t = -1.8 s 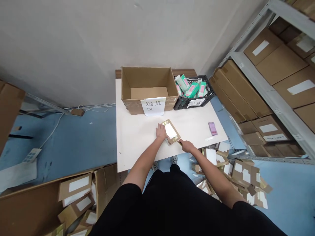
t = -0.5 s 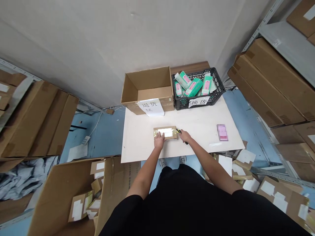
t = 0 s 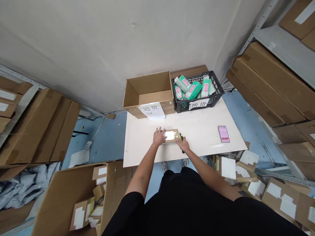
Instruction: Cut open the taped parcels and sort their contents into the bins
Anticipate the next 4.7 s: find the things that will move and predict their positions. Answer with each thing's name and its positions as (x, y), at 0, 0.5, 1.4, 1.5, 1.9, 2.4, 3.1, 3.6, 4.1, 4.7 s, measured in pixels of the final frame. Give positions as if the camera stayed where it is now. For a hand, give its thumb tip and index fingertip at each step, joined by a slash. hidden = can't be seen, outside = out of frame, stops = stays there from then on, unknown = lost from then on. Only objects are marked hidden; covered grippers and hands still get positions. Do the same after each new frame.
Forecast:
small taped cardboard parcel: (170, 136) (174, 133) (176, 131) (176, 131) (178, 131) (180, 135) (156, 138) (156, 139) (159, 137) (159, 137)
black and yellow utility knife: (182, 141) (179, 119) (192, 136) (193, 139) (188, 137) (190, 134) (167, 136) (163, 133) (158, 131) (162, 140)
left hand: (166, 137)/(164, 130) (169, 143)/(172, 137) (182, 137)/(178, 128) (182, 137)/(178, 128) (176, 131)/(174, 125) (177, 141)/(177, 135) (151, 147)/(148, 139) (152, 146)/(155, 134) (161, 145)/(159, 133) (160, 144)/(158, 134)
right hand: (177, 139)/(181, 139) (175, 123)/(180, 121) (189, 134)/(190, 136) (190, 137)/(191, 139) (184, 135)/(189, 136) (189, 128)/(189, 130) (165, 131)/(165, 133) (161, 132)/(163, 133) (156, 132)/(158, 130) (159, 142)/(161, 139)

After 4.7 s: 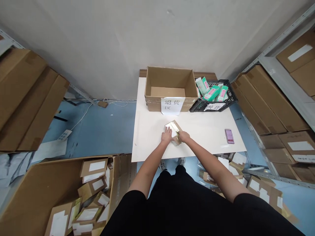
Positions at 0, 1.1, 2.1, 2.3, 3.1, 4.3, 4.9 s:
black and yellow utility knife: (179, 135) (193, 130) (199, 137) (200, 136) (180, 135) (186, 136) (189, 143)
left hand: (174, 139)/(173, 129) (180, 138)/(177, 134) (181, 137)/(177, 132) (182, 134)/(177, 130) (167, 132)/(173, 129) (176, 139)/(175, 131) (176, 138)/(175, 131)
right hand: (175, 136)/(177, 134) (191, 126)/(190, 128) (195, 135)/(198, 136) (197, 133)/(198, 135) (174, 135)/(179, 132) (185, 134)/(185, 135) (186, 140)/(187, 142)

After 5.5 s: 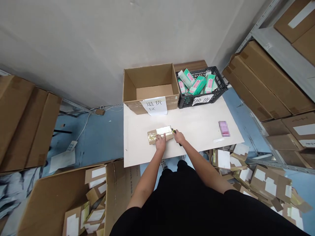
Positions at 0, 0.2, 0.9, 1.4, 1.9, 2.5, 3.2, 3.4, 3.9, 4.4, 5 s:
black and yellow utility knife: (176, 134) (176, 133) (195, 130) stops
left hand: (165, 140)/(164, 134) (165, 140)/(164, 134) (162, 136)/(159, 133) (160, 138)/(154, 136) (154, 137)/(152, 141) (149, 140)/(146, 133) (155, 152)/(155, 150) (156, 151)/(155, 150) (157, 150)/(157, 143) stops
right hand: (173, 133)/(174, 134) (171, 133)/(174, 133) (196, 128)/(198, 128) (166, 136)/(171, 131) (161, 131)/(167, 126) (165, 135)/(167, 130) (159, 146)/(154, 138) (159, 147)/(154, 136) (160, 137)/(158, 131) (160, 135)/(160, 130) (156, 138)/(158, 132)

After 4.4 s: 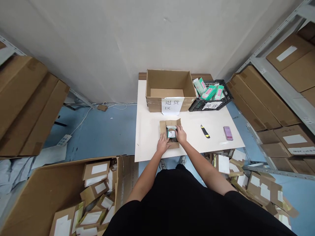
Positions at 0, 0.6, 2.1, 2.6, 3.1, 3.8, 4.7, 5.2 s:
small taped cardboard parcel: (171, 133) (171, 132) (163, 129) stops
green and white product carton: (171, 134) (170, 132) (189, 122) (186, 130) (185, 132) (184, 131) (179, 122) (179, 122)
white bottle: hidden hidden hidden hidden (192, 127) (207, 115) (215, 102) (217, 99)
left hand: (170, 145)/(169, 139) (170, 144)/(170, 138) (192, 129)/(187, 120) (190, 129)/(190, 122) (192, 132)/(190, 123) (193, 136)/(189, 124) (224, 97)/(202, 82) (226, 97)/(206, 80)
right hand: (175, 131)/(175, 126) (170, 134)/(173, 129) (192, 125)/(197, 118) (193, 132)/(192, 126) (196, 128)/(193, 125) (207, 112)/(211, 109) (216, 113)/(217, 93) (219, 112)/(221, 93)

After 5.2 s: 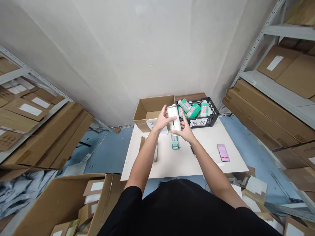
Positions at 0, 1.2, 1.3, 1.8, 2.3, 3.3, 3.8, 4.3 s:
green and white product carton: (175, 141) (175, 141) (175, 141) (178, 146) (178, 145) (180, 144) (182, 133) (182, 108)
white bottle: (174, 119) (174, 132) (176, 135) (179, 132) (172, 128) (180, 138) hidden hidden
left hand: (176, 117)/(165, 104) (177, 132)/(172, 122) (177, 135)/(173, 126) (175, 138)/(174, 133) (173, 143)/(175, 142) (179, 144)/(175, 139) (177, 131)/(177, 128) (178, 102)/(174, 97)
right hand: (172, 132)/(182, 113) (174, 124)/(174, 118) (175, 126)/(175, 124) (181, 127)/(184, 127) (177, 123)/(179, 122) (180, 143)/(182, 139) (180, 130)/(182, 130) (188, 100)/(191, 96)

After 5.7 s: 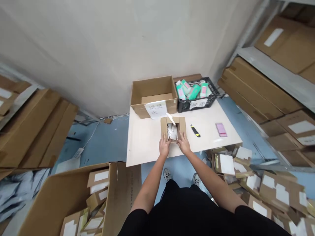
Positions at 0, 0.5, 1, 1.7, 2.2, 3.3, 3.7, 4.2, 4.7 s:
small taped cardboard parcel: (173, 129) (269, 147) hidden hidden hidden hidden hidden hidden hidden
brown parcel with white label: hidden hidden hidden hidden hidden (100, 224) (88, 203) (160, 139) (170, 133)
left hand: (169, 143)/(172, 142) (246, 153)/(247, 154) (273, 171)/(284, 169) (160, 159)/(160, 149) outside (102, 226)/(96, 230) (90, 207)/(79, 206) (163, 148)/(159, 141) (174, 145)/(171, 135)
right hand: (177, 143)/(176, 143) (255, 161)/(252, 159) (282, 185)/(289, 181) (167, 148)/(164, 141) (87, 216)/(74, 215) (104, 224)/(94, 220) (97, 201)/(84, 194) (168, 146)/(164, 138) (181, 143)/(177, 136)

